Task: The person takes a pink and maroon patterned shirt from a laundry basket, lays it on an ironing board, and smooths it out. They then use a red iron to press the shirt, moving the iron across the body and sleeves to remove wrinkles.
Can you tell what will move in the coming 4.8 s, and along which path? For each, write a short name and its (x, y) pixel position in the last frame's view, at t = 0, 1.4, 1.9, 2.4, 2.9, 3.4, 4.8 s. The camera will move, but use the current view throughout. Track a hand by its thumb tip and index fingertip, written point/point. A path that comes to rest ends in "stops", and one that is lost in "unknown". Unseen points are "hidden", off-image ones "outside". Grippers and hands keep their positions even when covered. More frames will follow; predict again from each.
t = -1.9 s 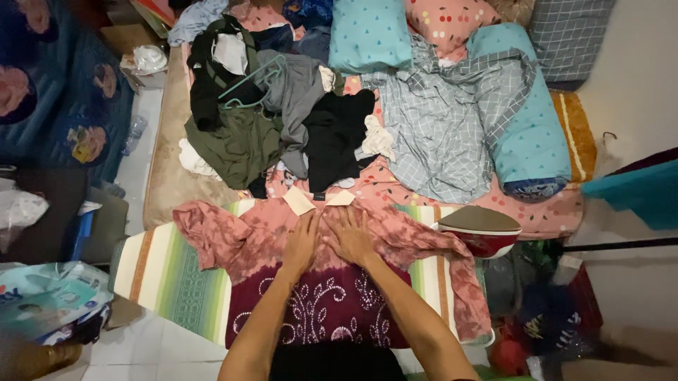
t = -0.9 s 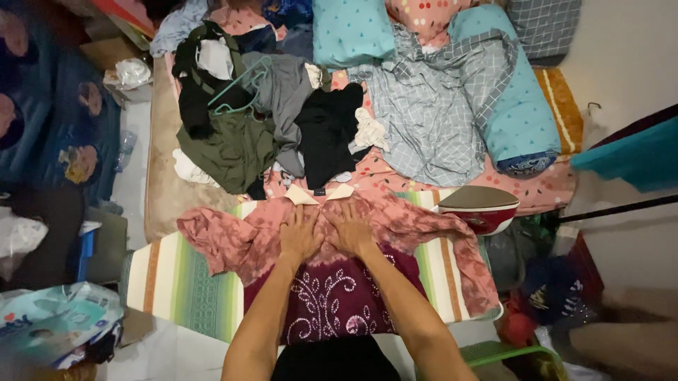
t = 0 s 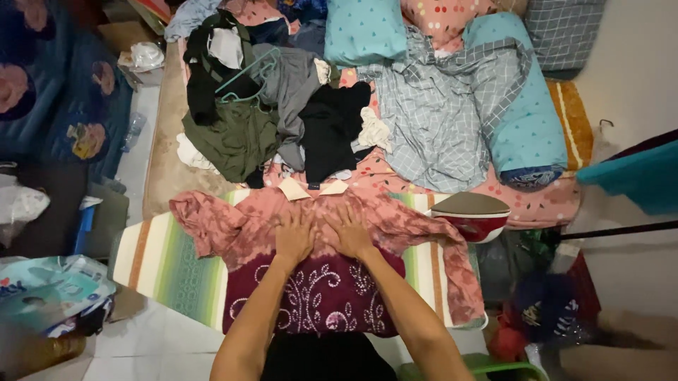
left hand: (315, 230)/(313, 213) (339, 184)/(334, 187) (330, 191)/(325, 192) (321, 206)/(315, 197) (317, 236)/(310, 236) (311, 249)/(309, 249) (231, 286)/(218, 291)
right hand: (324, 240)/(325, 217) (384, 196)/(384, 196) (384, 189)/(388, 187) (387, 198)/(393, 189) (378, 229)/(389, 238) (396, 244)/(402, 255) (400, 273)/(404, 277)

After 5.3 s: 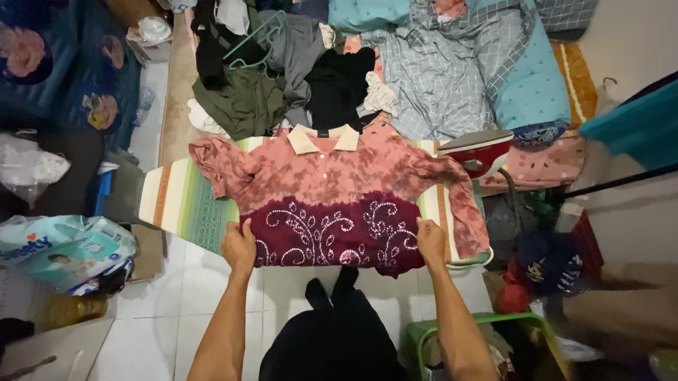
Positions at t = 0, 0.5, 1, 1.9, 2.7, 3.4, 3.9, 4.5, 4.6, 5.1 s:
left hand: (249, 219)/(241, 229) (246, 222)/(236, 228) (255, 193)/(246, 184) (318, 169)/(320, 163) (320, 162)/(325, 155) (323, 169)/(320, 171) (303, 160)/(302, 161) (315, 159)/(320, 160) (316, 160)/(320, 160) (316, 164)/(328, 158)
right hand: (417, 218)/(419, 229) (411, 225)/(420, 235) (386, 198)/(392, 196) (339, 154)/(335, 148) (326, 149)/(326, 148) (323, 154)/(324, 150) (327, 155)/(325, 150) (326, 159)/(331, 158) (324, 160)/(330, 158) (316, 159)/(325, 156)

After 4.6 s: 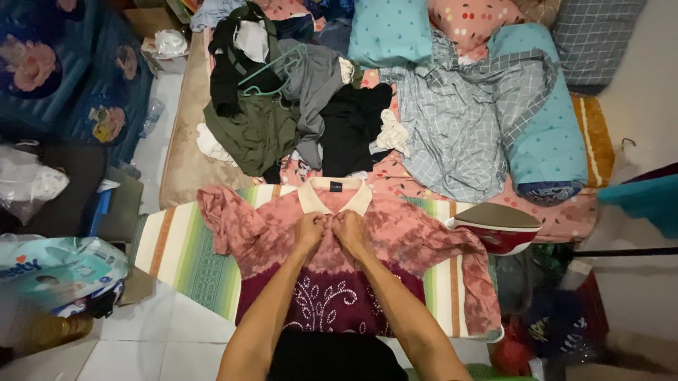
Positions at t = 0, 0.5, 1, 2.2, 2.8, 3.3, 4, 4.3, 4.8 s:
right hand: (331, 225)/(337, 222) (323, 227)/(333, 222) (338, 218)/(336, 218) (333, 216)/(330, 214) stops

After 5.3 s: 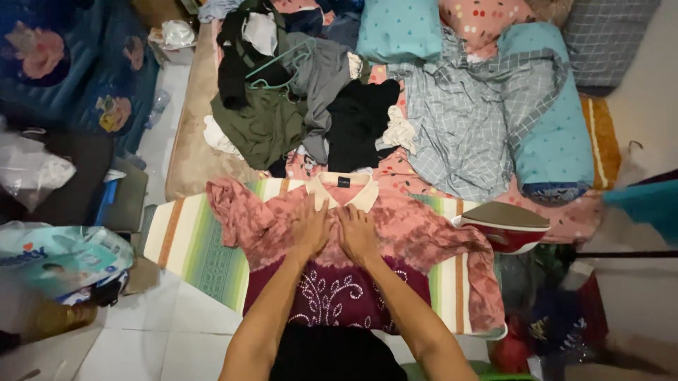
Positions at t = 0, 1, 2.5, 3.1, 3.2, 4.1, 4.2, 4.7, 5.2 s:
left hand: (334, 222)/(327, 201) (209, 201)/(197, 197) (262, 205)/(256, 204) (274, 207)/(271, 205) (274, 209)/(271, 203) (305, 234)/(302, 208) (304, 231)/(299, 205) (294, 219)/(287, 212) (291, 216)/(286, 212)
right hand: (338, 225)/(336, 211) (311, 205)/(307, 192) (307, 193)/(301, 184) (306, 199)/(304, 189) (305, 199)/(306, 190) (318, 222)/(317, 209) (319, 223)/(318, 209) (314, 229)/(308, 217) (310, 229)/(301, 213)

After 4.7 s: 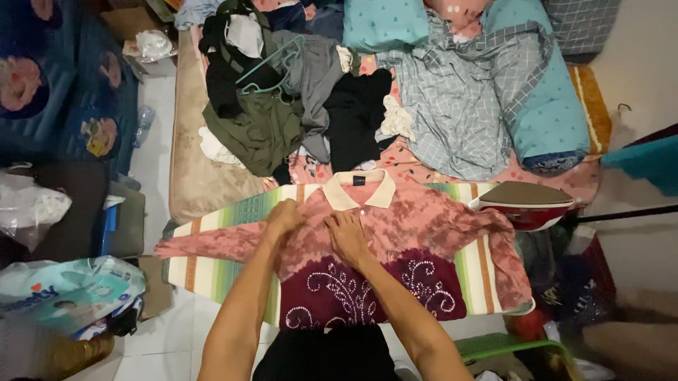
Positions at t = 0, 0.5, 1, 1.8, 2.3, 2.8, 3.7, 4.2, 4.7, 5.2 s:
left hand: (307, 221)/(298, 215) (306, 219)/(299, 216) (307, 222)/(306, 220) (311, 213)/(302, 211) (298, 209)/(293, 205) (291, 202)/(286, 202) (272, 204)/(261, 205) (259, 208)/(252, 203) (320, 214)/(316, 207) (365, 232)/(357, 228)
right hand: (332, 231)/(325, 220) (329, 231)/(317, 216) (324, 230)/(320, 216) (322, 187)/(336, 197) (330, 186)/(330, 190) (327, 197)/(329, 196) (329, 204)/(332, 175) (324, 219)/(326, 201) (376, 211)/(380, 201) (416, 232)/(429, 214)

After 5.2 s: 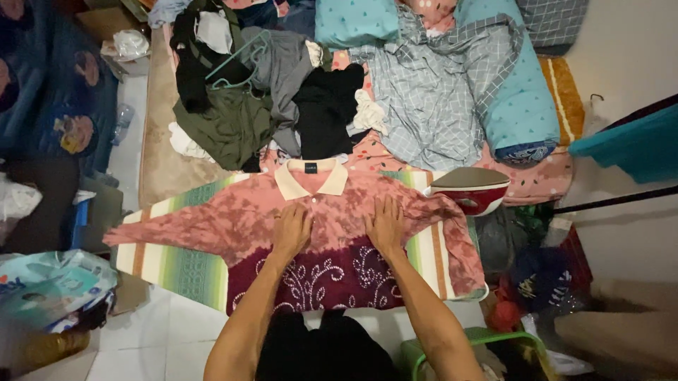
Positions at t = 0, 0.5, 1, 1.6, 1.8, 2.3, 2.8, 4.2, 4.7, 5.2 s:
left hand: (312, 215)/(306, 212) (305, 227)/(300, 221) (334, 241)/(333, 222) (312, 250)/(302, 231) (310, 258)/(303, 240) (244, 272)/(228, 267) (224, 287)/(219, 297) (303, 228)/(301, 231) (342, 247)/(338, 227) (358, 258)/(345, 230)
right hand: (364, 214)/(377, 198) (374, 231)/(382, 214) (381, 236)/(381, 223) (389, 247)/(393, 235) (394, 253)/(399, 247) (400, 264)/(407, 264) (400, 269)/(408, 269) (398, 231)/(405, 229) (397, 234)/(405, 234) (391, 253)/(399, 242)

